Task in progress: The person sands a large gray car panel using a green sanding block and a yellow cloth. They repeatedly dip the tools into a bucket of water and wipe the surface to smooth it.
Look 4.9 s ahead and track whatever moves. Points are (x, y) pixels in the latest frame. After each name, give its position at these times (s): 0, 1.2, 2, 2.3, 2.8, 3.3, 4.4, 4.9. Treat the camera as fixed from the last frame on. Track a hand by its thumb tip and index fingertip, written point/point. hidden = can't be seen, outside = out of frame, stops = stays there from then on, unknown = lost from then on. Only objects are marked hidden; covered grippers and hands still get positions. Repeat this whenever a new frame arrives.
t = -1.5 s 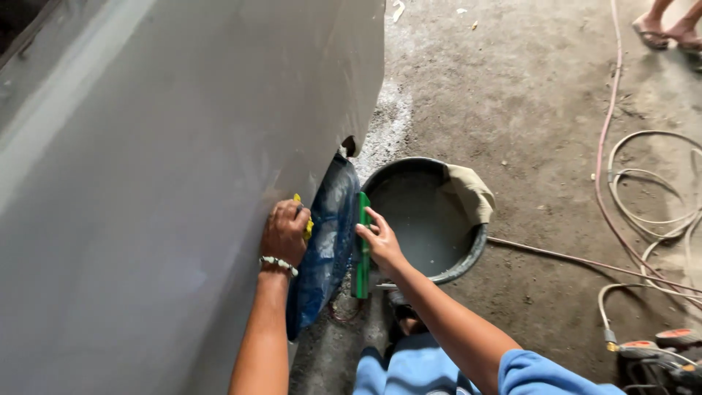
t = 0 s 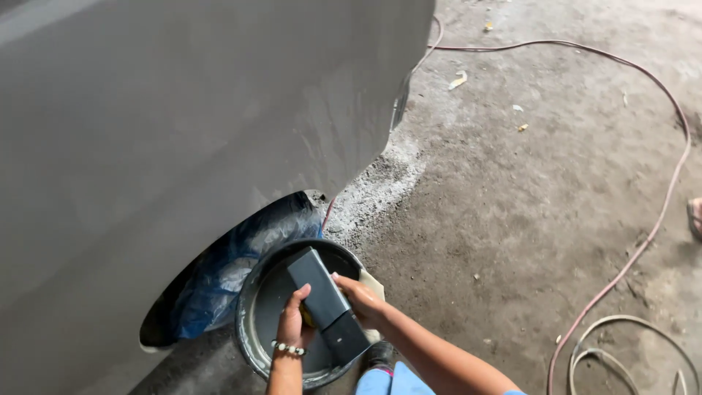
green sanding block: (327, 305) (349, 265) (372, 246) (379, 239) (332, 216) (300, 149) (375, 40) (377, 44)
yellow cloth: (306, 314) (353, 228) (363, 223) (360, 219) (304, 168) (229, 130) outside outside
left hand: (304, 287)/(316, 282) (324, 274)/(328, 259) (342, 258)/(360, 268) (329, 255)/(328, 245) (299, 226)/(305, 236) (283, 151)/(274, 172) (367, 30)/(357, 56) (373, 36)/(360, 69)
right hand: (336, 275)/(323, 286) (343, 230)/(339, 221) (359, 227)/(352, 232) (356, 231)/(340, 236) (307, 179)/(283, 178) (246, 136)/(229, 154) outside outside

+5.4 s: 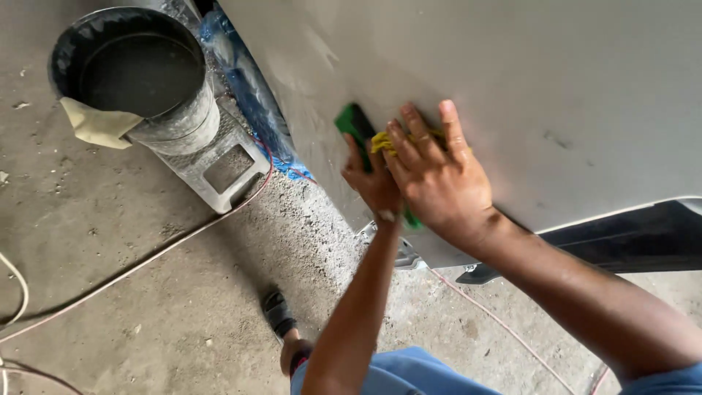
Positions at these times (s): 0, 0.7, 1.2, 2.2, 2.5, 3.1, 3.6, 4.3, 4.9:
green sanding block: (377, 166) (384, 169) (434, 209) (562, 139) (621, 166) (668, 169) (629, 210) (405, 162) (337, 181)
yellow cloth: (408, 142) (434, 151) (438, 160) (548, 314) (548, 314) (521, 312) (510, 308) (566, 161) (493, 63)
left hand: (377, 146)/(348, 139) (377, 148)/(360, 141) (443, 191)/(397, 175) (586, 188)/(568, 139) (629, 228)/(629, 179) (662, 235)/(673, 191) (616, 244)/(634, 201) (419, 190)/(403, 146) (344, 189)/(329, 158)
right hand: (402, 176)/(391, 143) (429, 182)/(421, 153) (436, 202)/(424, 167) (542, 313)/(538, 305) (542, 311)/(537, 305) (515, 308)/(510, 305) (499, 303)/(496, 298) (533, 174)/(544, 130) (451, 102)/(448, 60)

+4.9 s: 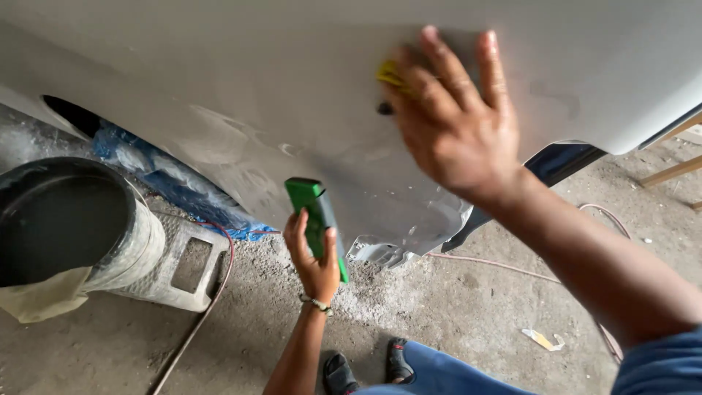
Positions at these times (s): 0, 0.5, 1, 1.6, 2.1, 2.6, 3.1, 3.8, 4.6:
green sanding block: (318, 228) (315, 242) (340, 246) (423, 219) (390, 196) (389, 204) (417, 215) (466, 217) (466, 213)
yellow cloth: (412, 83) (378, 147) (388, 213) (433, 188) (438, 215) (417, 186) (365, 169) (499, 189) (514, 192)
left hand: (329, 232)/(300, 213) (320, 240)/(288, 226) (343, 239)/(310, 223) (417, 211)/(384, 213) (376, 209)/(393, 191) (400, 194)/(392, 186) (401, 203)/(372, 203) (469, 206)/(424, 200) (470, 200)/(429, 199)
right hand: (395, 125)/(377, 96) (389, 155)/(372, 150) (401, 230)/(378, 211) (455, 204)/(427, 183) (426, 231)/(435, 217) (424, 213)/(414, 192) (372, 183)/(355, 162) (502, 205)/(485, 191) (512, 197)/(504, 194)

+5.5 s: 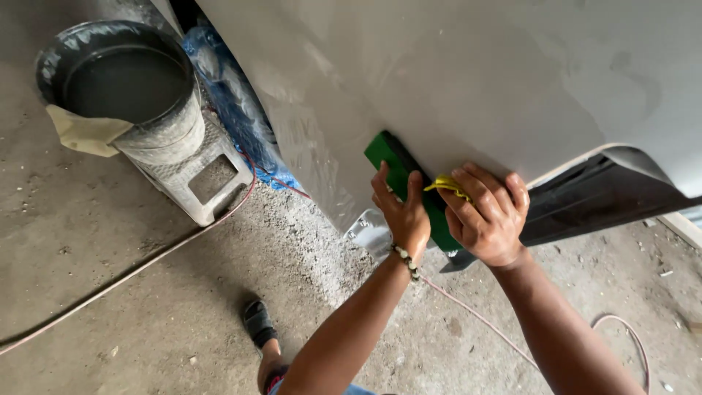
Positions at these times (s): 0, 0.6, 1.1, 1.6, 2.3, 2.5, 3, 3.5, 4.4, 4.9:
green sanding block: (414, 192) (362, 138) (338, 122) (310, 100) (315, 108) (345, 140) (322, 125) (331, 131) (384, 189) (346, 160)
yellow cloth: (454, 191) (411, 156) (333, 88) (317, 47) (331, 44) (331, 45) (332, 49) (335, 50) (414, 133) (410, 136)
left hand: (416, 176)/(384, 163) (355, 120)/(330, 113) (341, 114)/(320, 101) (306, 88)/(291, 86) (314, 97)/(299, 95) (339, 123)/(321, 117) (323, 112)/(308, 110) (329, 121)/(312, 116) (396, 191)/(379, 177) (345, 145)/(330, 144)
right hand: (448, 194)/(444, 189) (415, 170)/(404, 156) (333, 107)/(326, 92) (313, 66)/(322, 54) (320, 57)/(322, 50) (321, 56)/(323, 49) (320, 63)/(320, 54) (326, 62)/(325, 56) (410, 140)/(411, 135) (410, 143)/(407, 136)

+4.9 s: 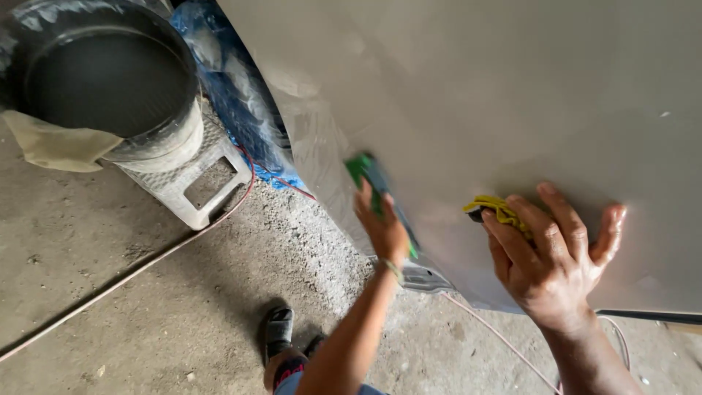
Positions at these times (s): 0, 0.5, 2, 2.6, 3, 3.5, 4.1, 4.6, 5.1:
green sanding block: (382, 204) (356, 174) (395, 236) (343, 217) (241, 162) (249, 165) (267, 106) (369, 105) (444, 192)
yellow cloth: (498, 215) (481, 213) (475, 275) (365, 131) (250, 141) (258, 97) (267, 45) (379, 64) (478, 178)
left hand: (385, 190)/(359, 178) (364, 162)/(342, 149) (405, 234)/(379, 219) (346, 209)/(324, 199) (213, 154)/(222, 148) (216, 146)/(222, 155) (256, 87)/(259, 83) (357, 86)/(353, 89) (436, 173)/(413, 174)
right hand: (496, 224)/(495, 216) (478, 225)/(468, 211) (456, 284)/(436, 253) (347, 131)/(338, 109) (222, 119)/(229, 123) (250, 155)/(247, 147) (263, 34)/(253, 25) (392, 91)/(378, 71) (486, 200)/(471, 179)

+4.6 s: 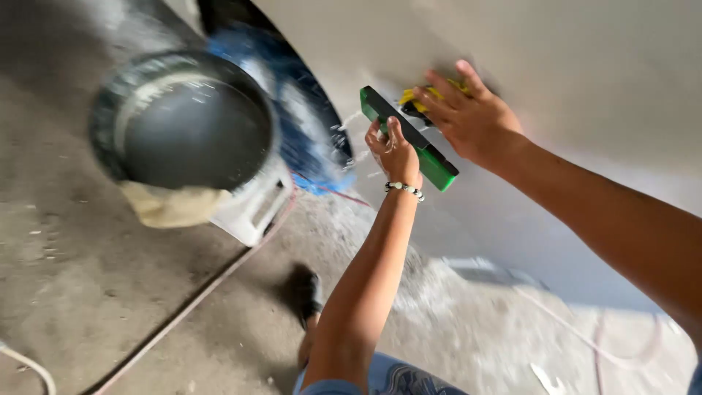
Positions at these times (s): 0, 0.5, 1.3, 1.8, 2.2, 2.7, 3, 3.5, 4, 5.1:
green sanding block: (408, 138) (509, 230) (344, 143) (338, 160) (414, 236) (424, 245) (359, 190) (343, 172) (428, 261) (367, 175)
yellow cloth: (430, 99) (557, 218) (328, 102) (316, 115) (401, 206) (428, 229) (359, 169) (332, 145) (456, 236) hidden
left hand: (394, 120)/(383, 119) (500, 211)/(464, 209) (332, 128)/(316, 127) (327, 148)/(311, 143) (406, 225)/(388, 217) (417, 234)/(397, 228) (353, 181)/(337, 176) (338, 165)/(328, 159) (418, 247)/(405, 240) (353, 155)/(330, 159)
right hand: (452, 132)/(428, 106) (570, 242)/(548, 219) (337, 126)/(320, 107) (327, 140)/(309, 112) (431, 239)/(407, 225) (441, 245)/(424, 229) (366, 190)/(356, 174) (339, 163)/(328, 141) (443, 246)/(435, 232) (368, 131)/(380, 120)

